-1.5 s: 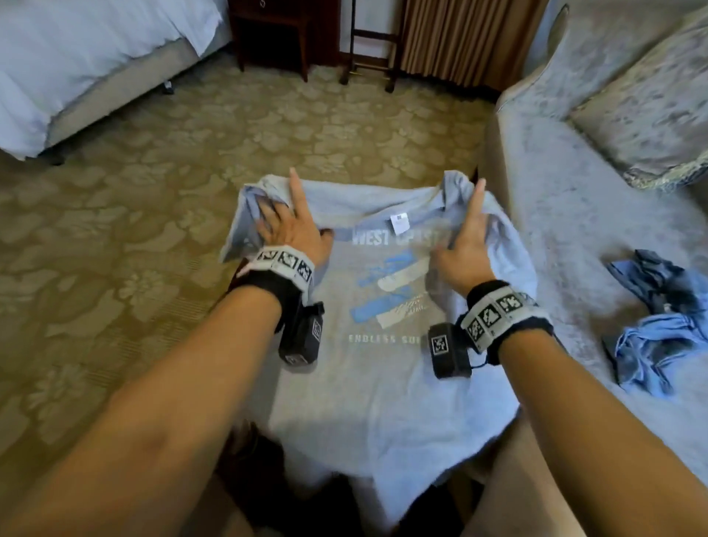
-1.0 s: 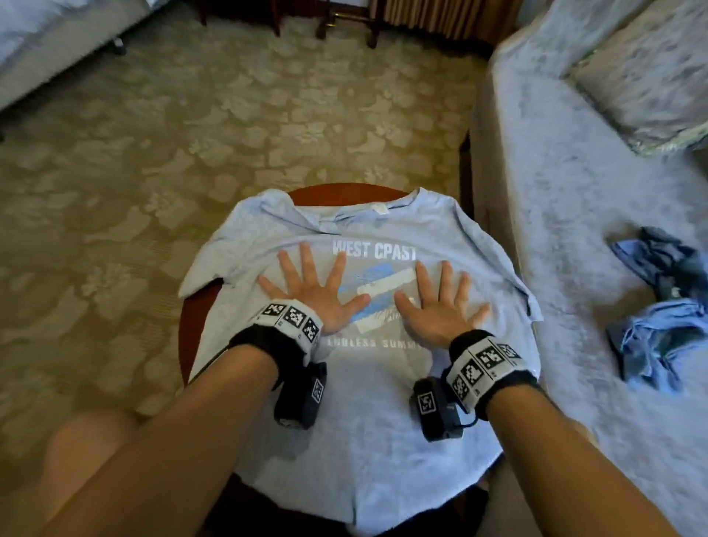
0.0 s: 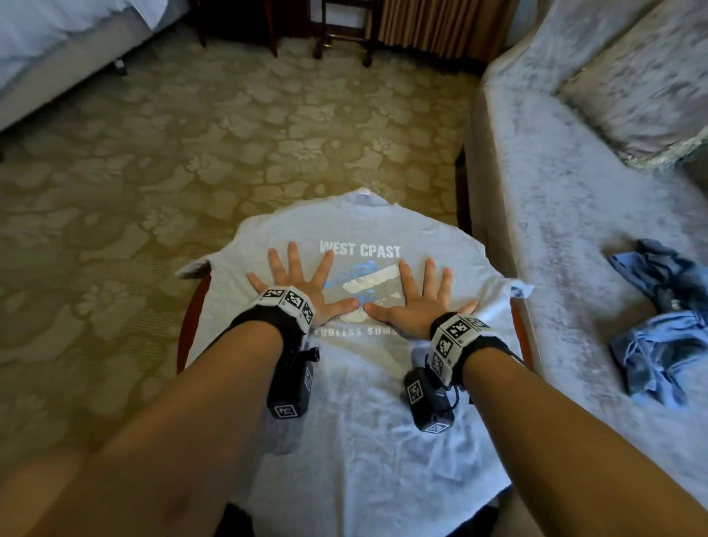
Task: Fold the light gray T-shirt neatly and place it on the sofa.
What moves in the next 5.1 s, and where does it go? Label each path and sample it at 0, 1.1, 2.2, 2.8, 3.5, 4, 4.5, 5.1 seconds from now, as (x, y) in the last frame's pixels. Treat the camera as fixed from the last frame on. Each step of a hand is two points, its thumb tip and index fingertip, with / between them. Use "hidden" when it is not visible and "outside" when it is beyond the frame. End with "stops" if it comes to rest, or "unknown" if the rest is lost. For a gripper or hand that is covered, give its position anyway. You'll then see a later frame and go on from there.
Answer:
light gray T-shirt: (360, 343) (354, 400) (360, 360) (373, 386) (360, 362) (358, 356) (360, 386) (352, 371)
left hand: (364, 302)/(328, 252) (353, 389)/(318, 322) (174, 293)/(183, 302) (245, 235)/(250, 235) (489, 355)/(471, 307) (481, 349)/(472, 312) (326, 291)/(335, 280) (373, 324)/(350, 276)
right hand: (362, 308)/(401, 263) (359, 398)/(404, 335) (242, 298)/(270, 263) (346, 280)/(357, 253) (541, 337)/(525, 362) (537, 326)/(526, 340) (392, 299)/(394, 287) (371, 321)/(378, 288)

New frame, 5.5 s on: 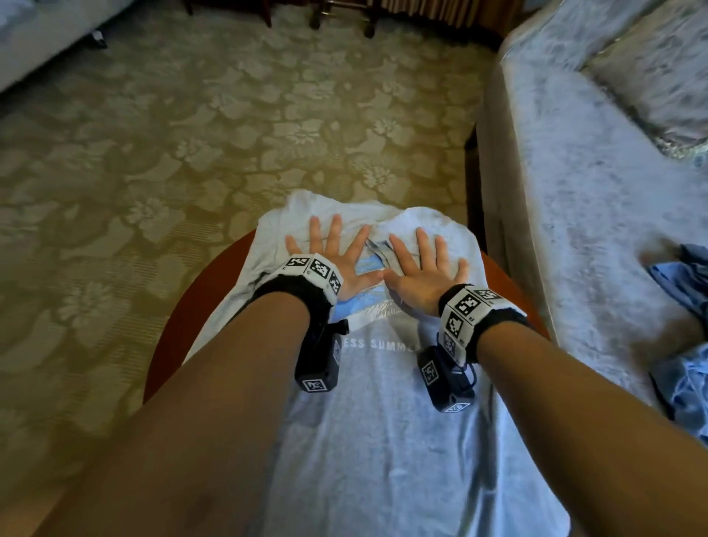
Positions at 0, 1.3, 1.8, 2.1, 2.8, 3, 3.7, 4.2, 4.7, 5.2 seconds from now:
light gray T-shirt: (376, 360) (370, 403) (381, 447) (376, 452) (373, 493) (377, 497) (371, 471) (367, 418) (366, 451) (369, 463)
left hand: (386, 272)/(363, 227) (204, 448)/(168, 425) (225, 521)/(235, 476) outside/(198, 500) outside outside outside (509, 505)/(501, 436) (513, 510)/(503, 457) (509, 481)/(505, 512)
right hand: (383, 268)/(391, 239) (304, 433)/(309, 382) (258, 491)/(247, 516) (237, 495)/(232, 522) outside outside (431, 511)/(426, 510) outside/(544, 505) (586, 525)/(564, 507) outside

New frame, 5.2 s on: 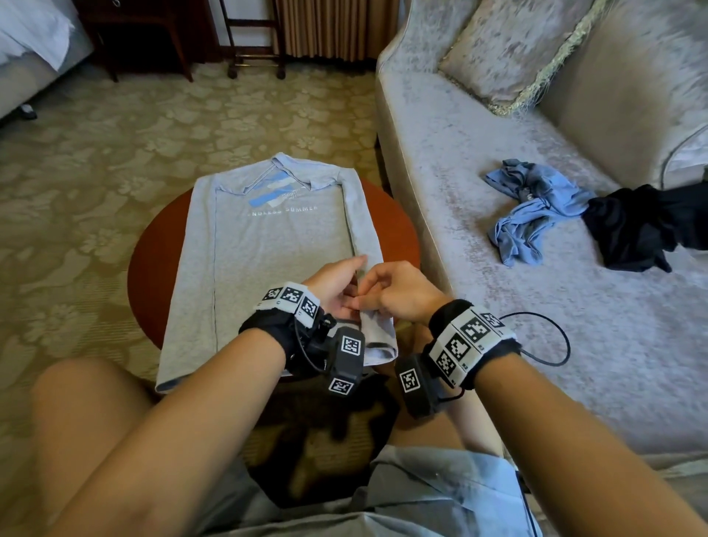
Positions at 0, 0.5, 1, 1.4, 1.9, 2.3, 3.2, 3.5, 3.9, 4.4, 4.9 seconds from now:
light gray T-shirt: (279, 260) (282, 266) (282, 264) (284, 266) (286, 271) (293, 269) (291, 273) (294, 254) (287, 243) (293, 285) (294, 286)
left hand: (368, 262)/(375, 287) (380, 309)/(381, 305) (375, 311)/(366, 320) (243, 259)/(239, 256) (211, 286)/(205, 294) (236, 201)/(226, 199) (207, 175)/(191, 176) (205, 157)/(212, 157) (182, 141)/(198, 135) (180, 248)/(184, 254) (187, 259)/(177, 245)
right hand: (353, 305)/(360, 297) (397, 297)/(396, 306) (392, 320)/(405, 319) (358, 273)/(361, 254) (358, 261)/(367, 269) (332, 202)/(340, 193) (345, 174)/(358, 166) (349, 150)/(350, 148) (371, 138)/(357, 133) (389, 233)/(382, 235) (379, 245)/(381, 226)

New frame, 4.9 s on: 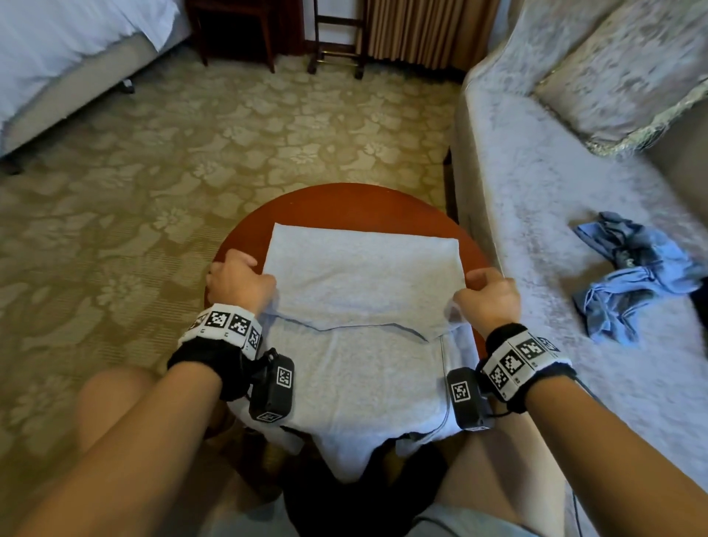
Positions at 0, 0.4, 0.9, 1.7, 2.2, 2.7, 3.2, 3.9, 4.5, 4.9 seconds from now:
light gray T-shirt: (363, 327) (358, 314) (360, 287) (357, 288) (356, 278) (353, 248) (346, 316) (344, 320) (368, 299) (389, 307)
left hand: (264, 281)/(257, 265) (309, 260)/(313, 260) (292, 195)/(280, 188) (292, 200)/(279, 197) (285, 174)/(283, 171) (267, 142)/(266, 132) (223, 337)/(237, 327) (215, 335)/(217, 317) (323, 293)/(311, 301) (358, 312)/(342, 291)
right hand: (459, 300)/(464, 278) (432, 269)/(416, 257) (436, 204)/(448, 198) (421, 210)/(424, 206) (426, 181)/(431, 180) (464, 153)/(464, 150) (458, 361)/(451, 357) (457, 348)/(465, 334) (400, 326)/(407, 326) (418, 325)/(415, 295)

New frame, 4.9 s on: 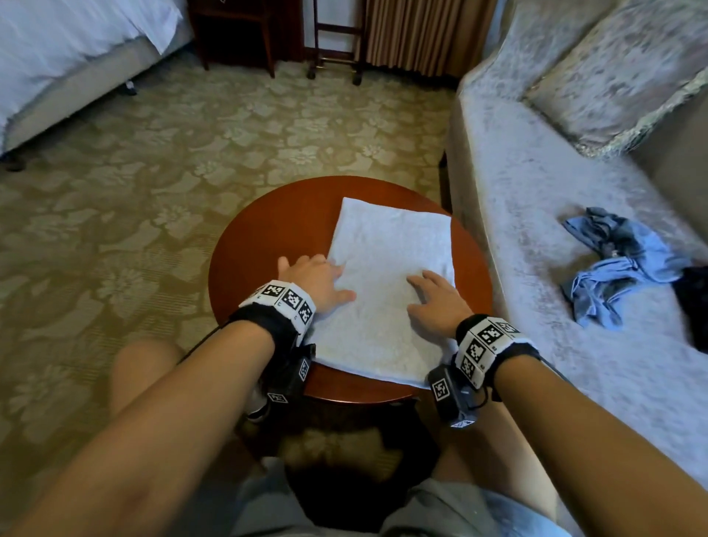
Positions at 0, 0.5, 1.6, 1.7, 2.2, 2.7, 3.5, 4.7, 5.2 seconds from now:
light gray T-shirt: (385, 288) (378, 295) (377, 259) (379, 259) (387, 259) (386, 268) (379, 278) outside hidden
left hand: (355, 291)/(340, 273) (339, 218)/(320, 229) (311, 243)/(304, 258) (329, 238)/(318, 266) (342, 263)/(334, 267) (355, 271)/(324, 262) (382, 290)/(356, 242) outside/(662, 251) outside
right hand: (412, 305)/(410, 278) (430, 236)/(434, 243) (450, 265)/(443, 270) (438, 255)/(440, 271) (442, 269)/(447, 268) (434, 255)/(440, 275) (393, 276)/(411, 254) outside unknown

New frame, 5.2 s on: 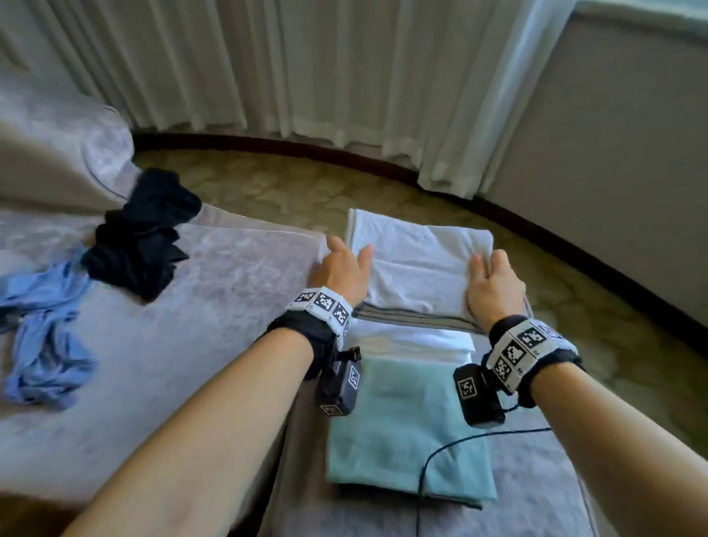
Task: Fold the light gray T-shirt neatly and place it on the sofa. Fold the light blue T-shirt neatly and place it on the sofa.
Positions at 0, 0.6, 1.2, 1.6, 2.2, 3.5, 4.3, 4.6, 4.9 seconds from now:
light gray T-shirt: (418, 269) (411, 313) (415, 313) (415, 313) hidden hidden hidden hidden hidden
light blue T-shirt: (44, 321) (44, 321) (44, 321) (44, 321) (29, 323) outside outside outside outside
left hand: (368, 244)/(341, 249) (363, 295)/(342, 304) (305, 266)/(282, 271) (106, 339)/(87, 349) (57, 393)/(36, 394) unknown
right hand: (481, 256)/(482, 272) (458, 304)/(467, 317) (386, 275)/(404, 272) (192, 313)/(211, 309) (132, 357)/(131, 355) unknown

